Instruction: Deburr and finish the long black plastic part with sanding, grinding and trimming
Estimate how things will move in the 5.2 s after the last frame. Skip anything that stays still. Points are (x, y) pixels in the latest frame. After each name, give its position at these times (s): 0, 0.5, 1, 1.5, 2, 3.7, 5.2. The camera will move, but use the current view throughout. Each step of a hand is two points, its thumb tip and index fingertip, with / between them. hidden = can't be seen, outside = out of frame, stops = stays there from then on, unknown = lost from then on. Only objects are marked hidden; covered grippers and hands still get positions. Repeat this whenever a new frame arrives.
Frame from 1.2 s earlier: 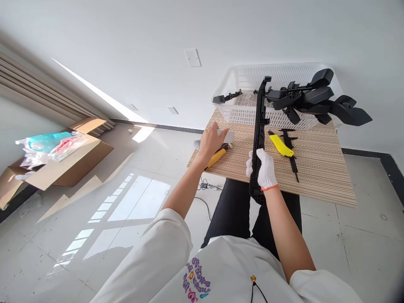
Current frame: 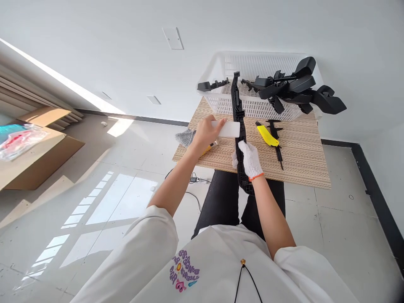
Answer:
white and green sanding block: (227, 129) (230, 111) (239, 127) (213, 121) (250, 119) (221, 106) (244, 127)
left hand: (226, 120)/(214, 127) (227, 95)/(215, 110) (239, 115)/(226, 124) (216, 111)/(202, 116) (251, 106)/(236, 112) (208, 96)/(207, 113) (244, 139)/(251, 128)

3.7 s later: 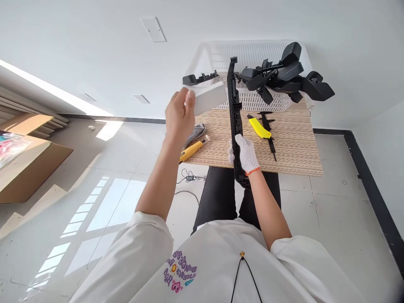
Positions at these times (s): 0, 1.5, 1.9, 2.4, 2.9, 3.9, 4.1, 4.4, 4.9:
long black plastic part: (236, 124) (236, 133) (236, 137) (235, 129) (239, 123) (240, 125) (239, 135) (236, 134) (228, 131)
white and green sanding block: (208, 98) (235, 120) (239, 120) (223, 118) (217, 113) (221, 113) (238, 121) (230, 123) (211, 126)
left hand: (192, 88)/(193, 107) (235, 132)/(242, 121) (243, 129)/(245, 121) (226, 125)/(229, 118) (221, 121)/(222, 113) (227, 118)/(227, 112) (242, 125)/(242, 119) (234, 127)/(233, 123) (216, 133)/(216, 125)
right hand: (235, 132)/(233, 143) (236, 131)/(232, 143) (235, 130)/(232, 142) (235, 132)/(232, 142) (238, 131)/(234, 142) (239, 131)/(234, 142) (239, 131)/(234, 142) (234, 132)/(232, 143) (228, 138)/(228, 147)

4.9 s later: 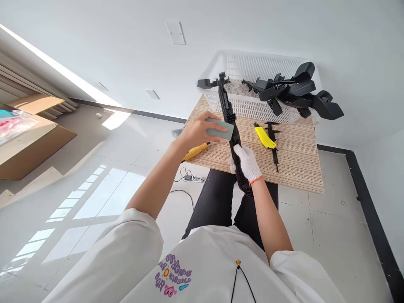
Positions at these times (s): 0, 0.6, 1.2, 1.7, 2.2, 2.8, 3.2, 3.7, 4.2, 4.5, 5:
long black plastic part: (235, 136) (240, 134) (241, 135) (242, 136) (241, 135) (239, 135) (239, 137) (240, 136) (242, 139) (241, 139) (241, 129)
white and green sanding block: (220, 130) (227, 94) (233, 98) (236, 104) (231, 102) (228, 90) (232, 106) (234, 96) (237, 109) (234, 109) (208, 112)
left hand: (223, 137)/(224, 130) (228, 86)/(221, 91) (239, 108)/(235, 78) (241, 110)/(240, 85) (235, 108)/(234, 87) (233, 96)/(228, 68) (236, 115)/(239, 98) (239, 107)/(242, 88) (237, 110)/(245, 102) (236, 115)/(241, 104) (213, 120)/(216, 105)
right hand: (235, 143)/(233, 153) (240, 145)/(236, 154) (240, 144)/(236, 153) (241, 144)/(237, 153) (241, 144)/(237, 153) (237, 147)/(235, 155) (236, 148)/(236, 156) (238, 147)/(236, 155) (238, 149)/(238, 157) (238, 148)/(236, 157) (241, 150)/(238, 159)

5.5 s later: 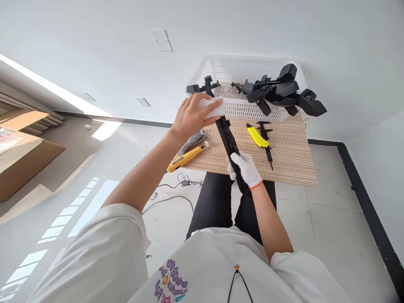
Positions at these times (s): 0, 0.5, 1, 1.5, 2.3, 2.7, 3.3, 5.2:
long black plastic part: (227, 139) (226, 137) (227, 135) (225, 138) (225, 135) (228, 138) (227, 139) (215, 142)
white and green sanding block: (213, 107) (203, 104) (211, 102) (211, 109) (209, 106) (220, 113) (222, 113) (193, 113)
left hand: (218, 116)/(218, 100) (209, 116)/(208, 97) (206, 90)/(208, 95) (214, 101)/(201, 88) (210, 94)/(195, 86) (222, 106)/(214, 98) (227, 106)/(214, 103) (202, 107)/(179, 98)
right hand: (231, 152)/(230, 161) (229, 152)/(229, 161) (229, 153)/(229, 160) (228, 151)/(228, 160) (229, 153)/(228, 161) (229, 155)/(229, 161) (227, 155)/(227, 160) (225, 160)/(225, 167)

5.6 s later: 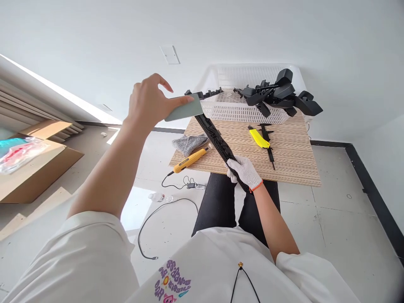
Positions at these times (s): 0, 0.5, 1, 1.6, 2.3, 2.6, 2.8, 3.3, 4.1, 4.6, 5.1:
long black plastic part: (217, 141) (221, 138) (222, 142) (248, 129) (238, 138) (234, 137) (232, 137) (232, 132) (236, 152) (233, 166) (243, 152)
white and green sanding block: (184, 107) (203, 99) (205, 114) (192, 129) (227, 118) (221, 125) (217, 128) (209, 134) (225, 151) (229, 158) (225, 143)
left hand: (192, 100)/(168, 92) (202, 85)/(180, 80) (207, 104)/(192, 100) (197, 117)/(184, 116) (224, 118)/(225, 108) (216, 126)/(230, 109) (212, 128)/(226, 110) (206, 142)/(211, 119) (226, 153)/(225, 146) (233, 160)/(230, 156) (225, 146)/(218, 136)
right hand: (226, 160)/(228, 167) (229, 158)/(229, 165) (230, 158)/(229, 165) (243, 151)/(238, 158) (238, 152)/(237, 161) (236, 152)/(235, 160) (234, 154)/(234, 161) (227, 166)/(233, 166) (249, 154)/(240, 174) (232, 164)/(225, 181) (265, 171)/(249, 183)

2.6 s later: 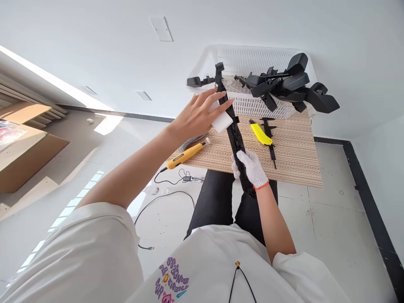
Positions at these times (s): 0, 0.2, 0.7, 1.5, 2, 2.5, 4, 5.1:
long black plastic part: (234, 133) (232, 133) (233, 127) (236, 149) (232, 164) (245, 150) (235, 125) hidden
white and green sanding block: (220, 118) (216, 121) (207, 128) (223, 148) (228, 155) (224, 138) (223, 145) (223, 145)
yellow corded rotary tool: (186, 155) (186, 155) (186, 155) (186, 155) (186, 155) (186, 155) (189, 160) (202, 166)
left hand: (215, 120)/(232, 101) (210, 121)/(227, 101) (203, 136)/(210, 111) (226, 151)/(224, 142) (233, 158)/(229, 152) (224, 141)/(217, 130) (186, 170)/(183, 171) (198, 177)/(190, 170)
right hand: (236, 150)/(234, 158) (235, 151)/(234, 159) (226, 164)/(233, 164) (251, 153)/(240, 173) (232, 162)/(223, 180) (268, 173)/(250, 184) (230, 146)/(224, 156) unknown

